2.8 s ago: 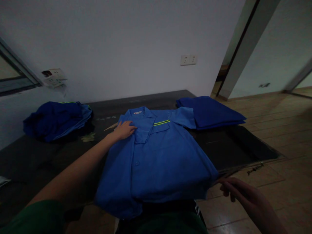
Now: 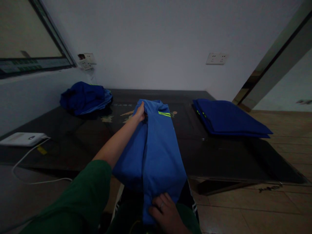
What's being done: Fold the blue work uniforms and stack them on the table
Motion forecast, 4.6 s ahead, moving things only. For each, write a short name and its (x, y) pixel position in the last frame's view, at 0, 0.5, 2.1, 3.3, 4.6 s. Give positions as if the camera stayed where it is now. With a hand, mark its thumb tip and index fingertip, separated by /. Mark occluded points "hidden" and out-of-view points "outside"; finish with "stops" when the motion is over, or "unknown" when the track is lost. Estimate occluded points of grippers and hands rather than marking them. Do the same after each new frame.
light blue work shirt: (151, 151) (150, 148) (149, 148) (150, 143) (150, 141)
left hand: (144, 102)/(151, 105) (144, 109)/(143, 98) (146, 109)/(141, 112) (148, 126)/(151, 120) (143, 126)/(148, 124)
right hand: (149, 210)/(149, 209) (165, 190)/(158, 192) (169, 147)/(165, 140) (163, 107)/(161, 105) (154, 124)/(151, 125)

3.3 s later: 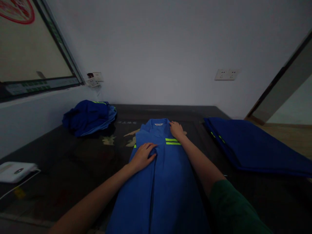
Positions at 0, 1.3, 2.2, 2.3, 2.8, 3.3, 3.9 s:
left hand: (155, 154)/(159, 146) (150, 154)/(155, 152) (155, 160)/(159, 159) (156, 160)/(159, 159) (158, 162)/(162, 154) (161, 165)/(163, 156) (163, 170)/(165, 156)
right hand: (171, 127)/(169, 124) (162, 152)/(160, 154) (159, 150)/(156, 150) (159, 149)/(157, 150) (168, 144)/(165, 142) (168, 146)/(164, 140) (162, 151)/(162, 141)

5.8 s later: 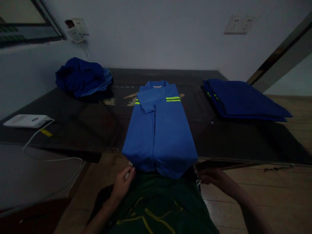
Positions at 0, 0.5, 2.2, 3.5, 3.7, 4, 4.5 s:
light blue work shirt: (159, 129) (159, 130) (177, 131) (171, 128) stops
left hand: (134, 167)/(134, 173) (141, 168)/(141, 165) (133, 74)/(135, 73) (158, 104)/(158, 98) (155, 102)/(152, 96) (161, 104)/(159, 96) (181, 114)/(180, 106)
right hand: (199, 176)/(197, 178) (183, 171)/(180, 167) (265, 85)/(245, 74) (171, 107)/(172, 100) (175, 106)/(177, 100) (183, 106)/(184, 100) (206, 143)/(206, 130)

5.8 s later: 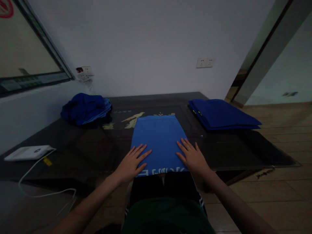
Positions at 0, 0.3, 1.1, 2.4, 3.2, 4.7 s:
light blue work shirt: (160, 144) (160, 144) (160, 144) (162, 147) (161, 146) (177, 134)
left hand: (147, 165)/(151, 152) (157, 173)/(166, 159) (137, 162)/(151, 155) (155, 127)/(155, 122) (133, 128)/(131, 126) (161, 109)/(154, 101)
right hand: (177, 153)/(176, 143) (175, 176)/(166, 158) (184, 159)/(171, 154) (173, 111)/(171, 114) (183, 121)/(184, 118) (205, 124)/(202, 112)

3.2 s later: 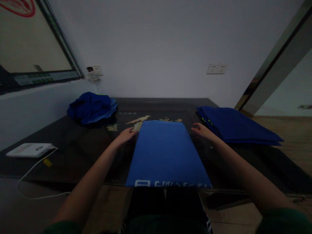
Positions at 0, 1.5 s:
light blue work shirt: (166, 153) (185, 142)
left hand: (138, 132)/(136, 129) (169, 115)/(162, 105)
right hand: (191, 129)/(192, 126) (220, 137)/(216, 121)

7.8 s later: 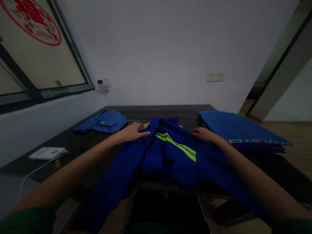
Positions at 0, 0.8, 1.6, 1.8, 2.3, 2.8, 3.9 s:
dark blue jacket with reflective stripes: (161, 155) (156, 146) (150, 159) (150, 159) (151, 158) (155, 138) (165, 107)
right hand: (191, 133)/(190, 135) (188, 139)/(187, 134) (174, 159)/(175, 159) (175, 159)/(175, 157) (177, 154)/(179, 154) (205, 98)/(206, 98) (197, 48)/(211, 51)

